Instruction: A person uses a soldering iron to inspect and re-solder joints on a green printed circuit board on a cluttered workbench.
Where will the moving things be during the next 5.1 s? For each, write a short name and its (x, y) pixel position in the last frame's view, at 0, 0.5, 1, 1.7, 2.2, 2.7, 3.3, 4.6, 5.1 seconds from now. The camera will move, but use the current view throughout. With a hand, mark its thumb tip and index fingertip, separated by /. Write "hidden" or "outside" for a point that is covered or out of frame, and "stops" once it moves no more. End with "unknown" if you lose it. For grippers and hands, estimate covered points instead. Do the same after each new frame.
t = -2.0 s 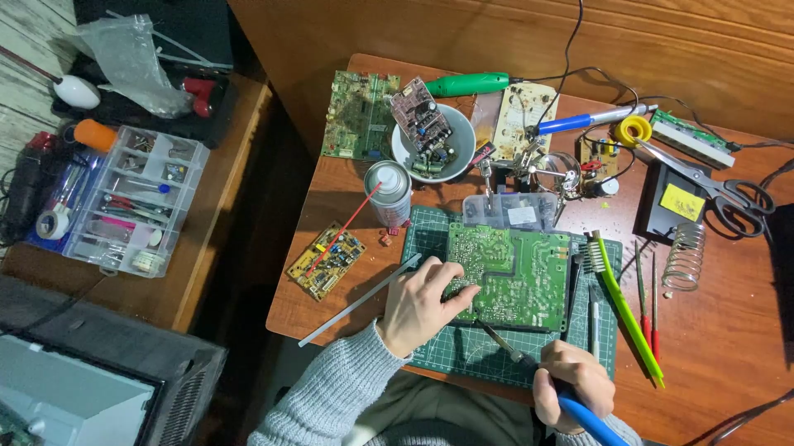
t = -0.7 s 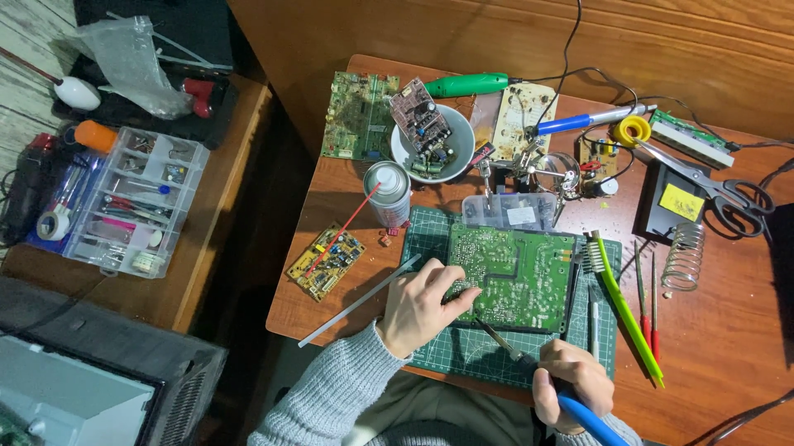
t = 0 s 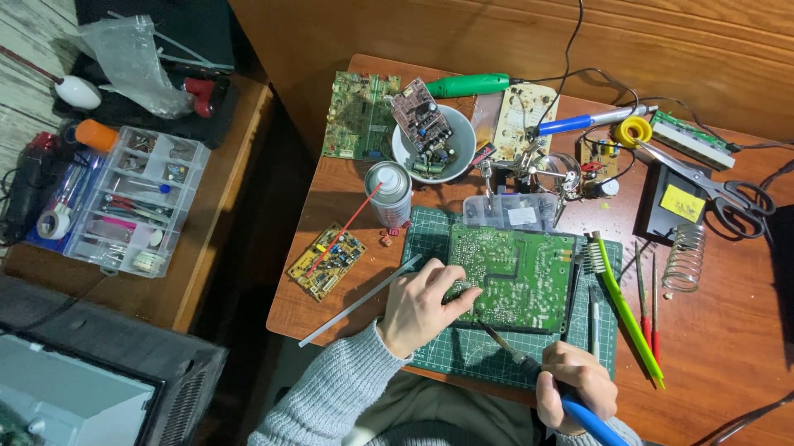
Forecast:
right hand: (542, 370)/(547, 382) (540, 367)/(544, 379) (540, 368)/(543, 377) (542, 369)/(544, 380) (539, 367)/(541, 377) (548, 359)/(550, 368) (545, 356)/(549, 372) stops

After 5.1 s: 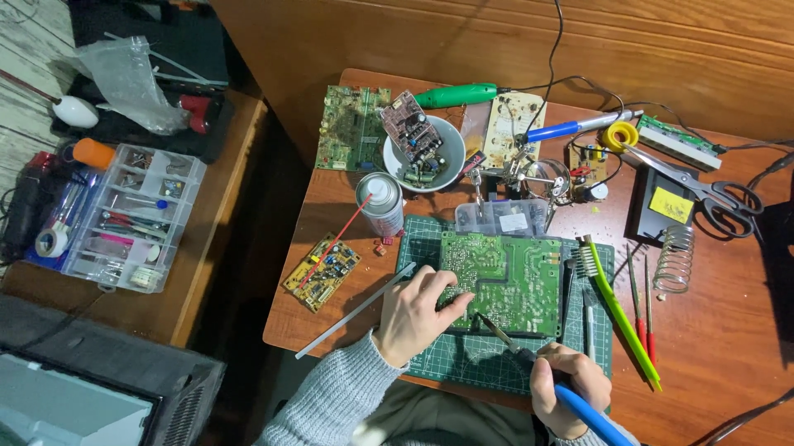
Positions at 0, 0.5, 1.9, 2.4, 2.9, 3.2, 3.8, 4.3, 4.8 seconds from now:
soldering iron with blue handle and dark grip: (556, 387) (556, 387) (557, 387) (559, 387) (558, 386) (559, 384) (568, 375) stops
right hand: (541, 358)/(544, 373) (541, 361)/(544, 372) (542, 360)/(546, 373) (544, 360)/(547, 376) (543, 359)/(547, 374) (543, 358)/(549, 375) (551, 348)/(563, 371) (546, 349)/(554, 371) (545, 348)/(553, 369)

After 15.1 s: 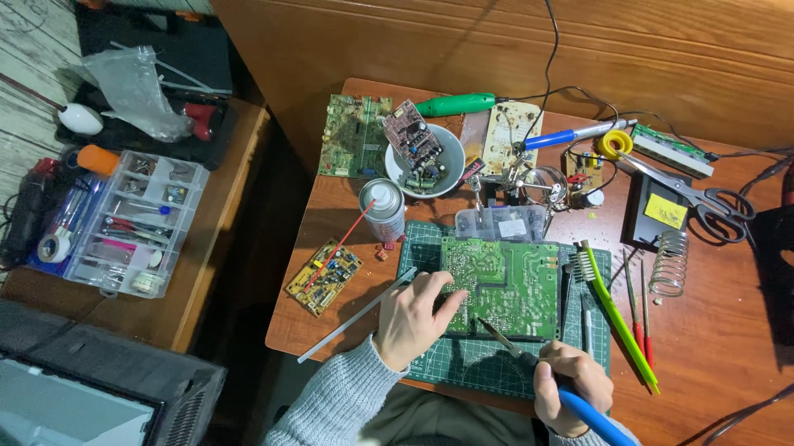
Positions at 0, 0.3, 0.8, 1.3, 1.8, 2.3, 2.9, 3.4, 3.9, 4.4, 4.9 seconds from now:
left hand: (463, 292)/(447, 286) (463, 290)/(449, 285) (461, 291)/(449, 286) (458, 289)/(451, 282) (457, 289)/(450, 282) (457, 288)/(452, 282) (461, 292)/(457, 285) (467, 298)/(465, 292) (467, 299)/(463, 293) (463, 292)/(460, 289) (460, 288)/(455, 284)
right hand: (542, 361)/(545, 377) (544, 362)/(547, 377) (545, 360)/(547, 377) (542, 359)/(548, 377) (545, 356)/(550, 374) (545, 358)/(549, 377) (557, 358)/(561, 378) (545, 353)/(554, 376) (546, 354)/(553, 376) (557, 355)/(564, 378) (538, 354)/(545, 371)

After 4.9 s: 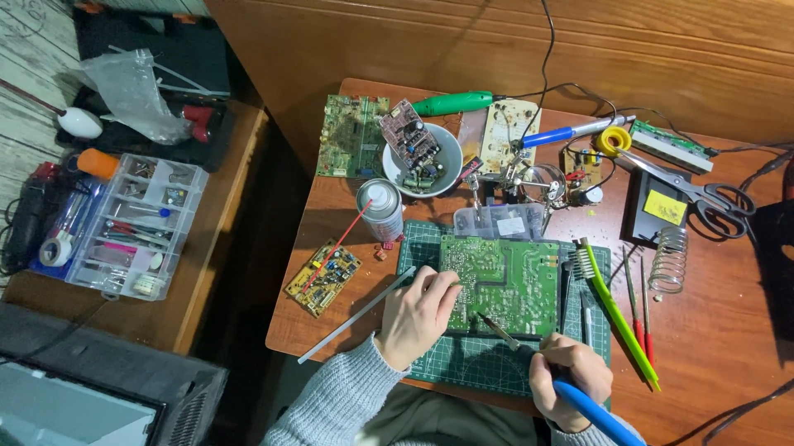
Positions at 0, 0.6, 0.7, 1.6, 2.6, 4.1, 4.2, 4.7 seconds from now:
soldering iron with blue handle and dark grip: (555, 383) (551, 385) (555, 386) (555, 385) (558, 386) (570, 389) (574, 391) (570, 396)
right hand: (537, 352)/(544, 370) (533, 358)/(539, 373) (536, 358)/(541, 372) (537, 356)/(542, 372) (541, 357)/(547, 373) (554, 358)/(559, 375) (558, 361)/(563, 379) (551, 369)/(556, 383)

